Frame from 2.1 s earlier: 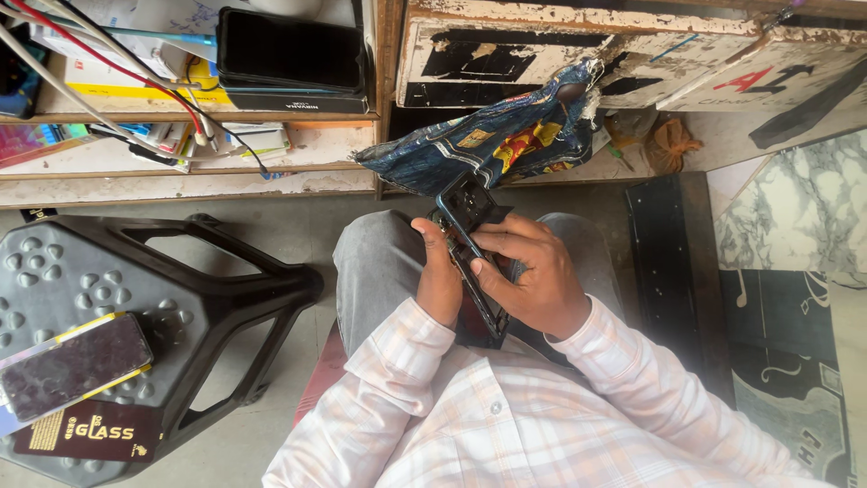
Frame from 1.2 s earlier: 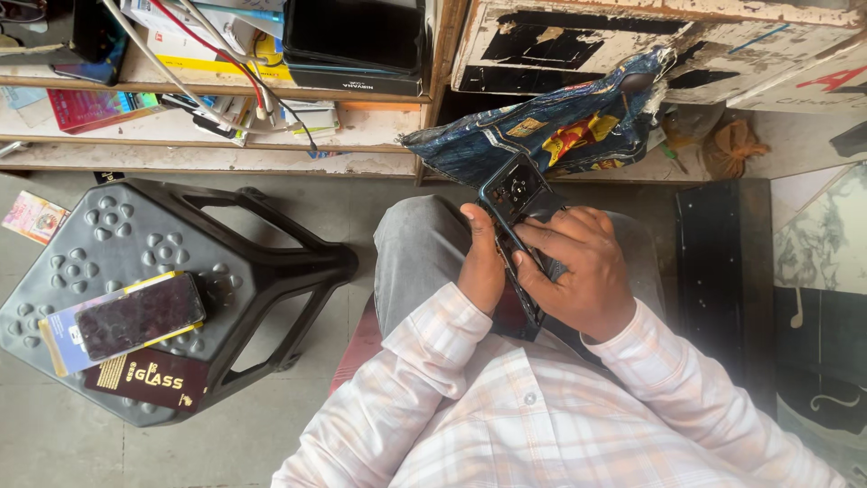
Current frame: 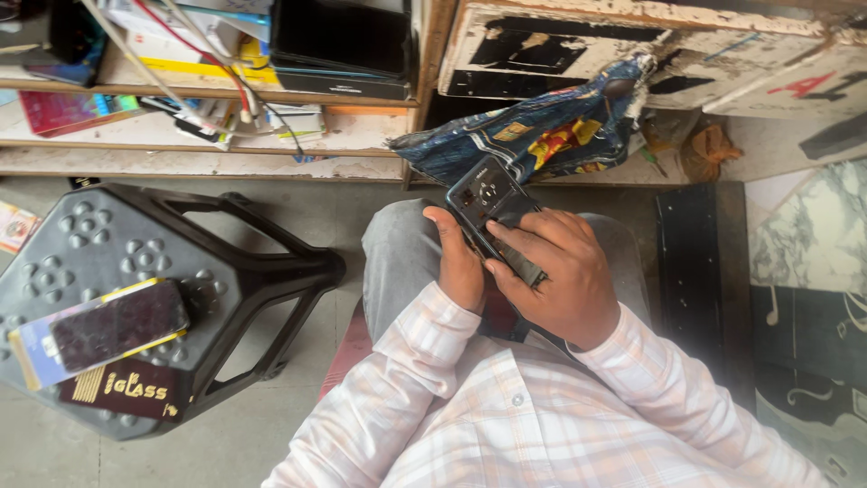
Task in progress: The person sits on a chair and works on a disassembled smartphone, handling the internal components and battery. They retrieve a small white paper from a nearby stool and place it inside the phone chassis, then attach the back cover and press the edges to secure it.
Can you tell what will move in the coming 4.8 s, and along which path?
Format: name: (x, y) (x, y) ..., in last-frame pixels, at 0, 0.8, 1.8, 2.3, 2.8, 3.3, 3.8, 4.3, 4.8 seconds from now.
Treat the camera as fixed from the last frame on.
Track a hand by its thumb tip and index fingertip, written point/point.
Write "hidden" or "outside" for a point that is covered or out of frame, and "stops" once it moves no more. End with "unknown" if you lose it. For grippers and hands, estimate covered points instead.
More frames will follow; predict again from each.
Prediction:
blue smartphone with exposed battery: (505, 228) (534, 203) (458, 223) (457, 226) (461, 232) (458, 235) stops
left hand: (429, 215)/(496, 199) (464, 190)/(525, 177) (374, 205)/(457, 181) (375, 205)/(460, 183) (438, 184)/(473, 186) (406, 190)/(460, 195) (401, 197)/(454, 198) (408, 198)/(466, 208) (414, 199)/(463, 206)
right hand: (497, 267)/(499, 226) (540, 268)/(548, 250) (486, 284)/(487, 221) (485, 285)/(485, 219) (485, 285)/(484, 219) (476, 284)/(463, 241) (482, 272)/(466, 239) (480, 262)/(471, 234) (480, 257)/(463, 227)

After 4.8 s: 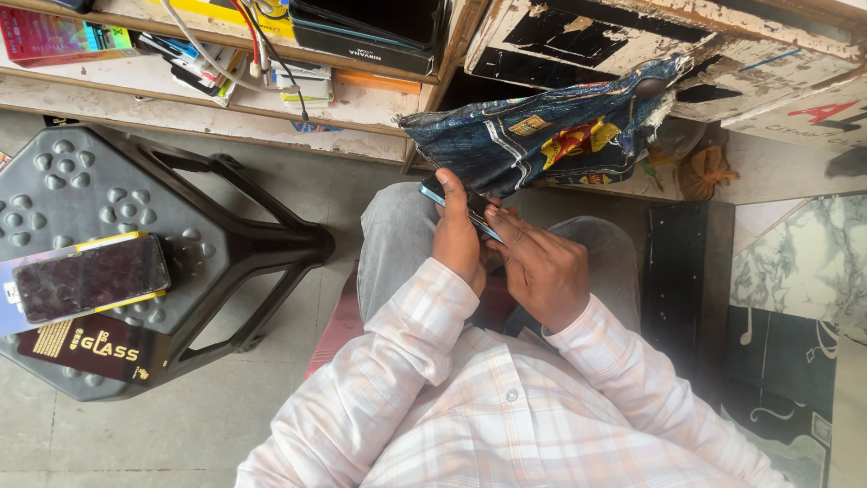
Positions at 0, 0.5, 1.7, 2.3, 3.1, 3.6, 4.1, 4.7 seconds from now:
blue smartphone with exposed battery: (477, 220) (482, 217) (545, 279) (569, 293) (551, 307) (570, 301) (569, 301) (510, 244)
left hand: (439, 175)/(485, 190) (448, 179)/(487, 193) (557, 292)/(557, 278) (572, 318)/(568, 284) (531, 327)/(551, 291) (550, 323)/(578, 277) (573, 321)/(591, 284) (519, 220)/(551, 173)
right hand: (501, 243)/(491, 208) (504, 243)/(493, 209) (556, 290)/(535, 268) (604, 304)/(578, 271) (577, 328)/(559, 295) (606, 340)/(571, 269) (615, 298)/(588, 277) (572, 267)/(529, 254)

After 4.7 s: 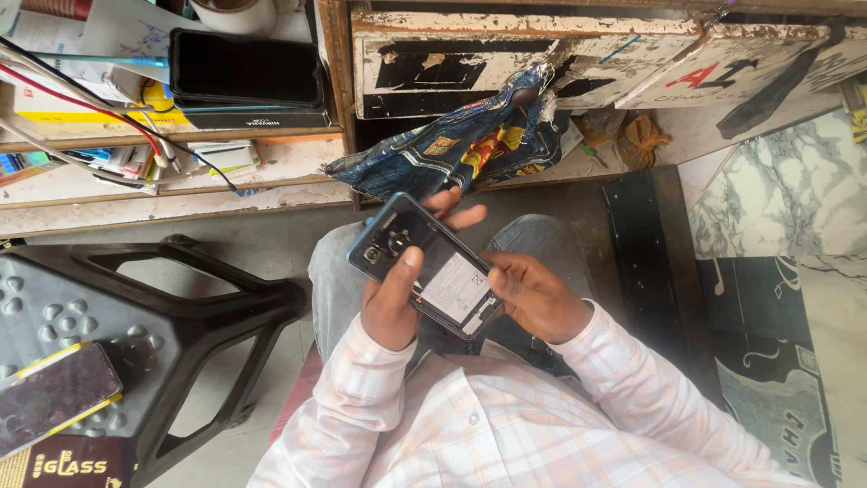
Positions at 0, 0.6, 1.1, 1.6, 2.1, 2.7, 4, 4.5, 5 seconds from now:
blue smartphone with exposed battery: (429, 267) (397, 247) (397, 251) (396, 252) (436, 270) (467, 265) (541, 269) (545, 271) (537, 273)
left hand: (414, 249)/(444, 195) (372, 229)/(393, 176) (376, 234)/(401, 181) (374, 231)/(398, 177) (430, 259)/(449, 192) (448, 291)/(436, 182) (530, 270)/(527, 262) (526, 268)/(526, 259) (534, 274)/(535, 266)
right hand: (498, 274)/(461, 269) (449, 303)/(432, 288) (489, 262)/(458, 275) (501, 264)/(453, 257) (476, 254)/(455, 269) (510, 287)/(502, 272) (548, 274)/(552, 265) (545, 280)/(555, 259) (540, 277)/(545, 264)

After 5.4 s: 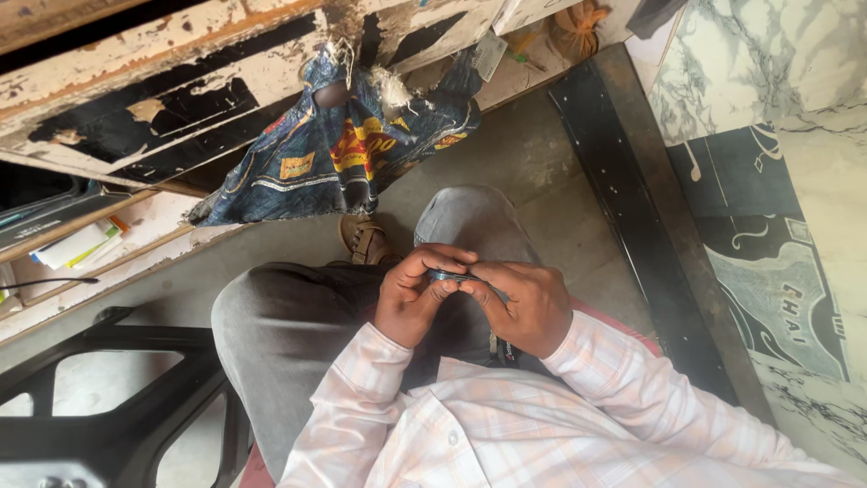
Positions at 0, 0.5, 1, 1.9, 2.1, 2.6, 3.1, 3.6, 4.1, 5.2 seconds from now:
blue smartphone with exposed battery: (461, 277) (458, 274) (459, 275) (476, 270) (479, 264) (501, 277) (516, 280) (509, 299) (454, 295) (440, 298)
left hand: (457, 284)/(458, 271) (451, 279)/(447, 268) (452, 275)/(448, 268) (420, 256)/(422, 249) (419, 263)/(424, 248) (484, 285)/(483, 275) (490, 293)/(491, 269) (494, 303)/(503, 291) (443, 316)/(435, 290) (414, 306)/(415, 296)
right hand: (463, 285)/(468, 267) (460, 284)/(466, 262) (465, 281)/(468, 262) (528, 297)/(517, 265) (544, 282)/(543, 269) (549, 281)/(544, 268) (539, 299)/(532, 270) (531, 309)/(524, 283) (482, 300)/(472, 280) (490, 300)/(472, 280)

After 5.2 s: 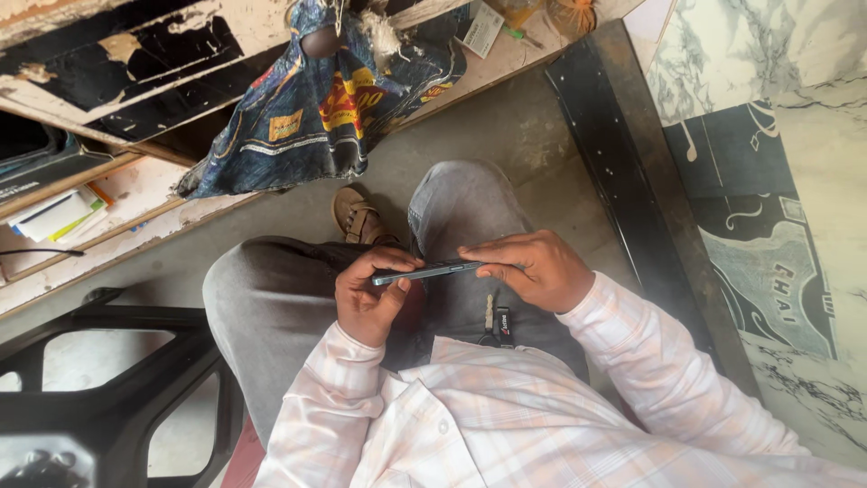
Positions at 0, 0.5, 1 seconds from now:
left hand: (407, 279)/(407, 269) (392, 272)/(393, 264) (395, 261)/(403, 241)
right hand: (484, 273)/(466, 252) (486, 281)/(469, 256) (503, 275)/(481, 242)

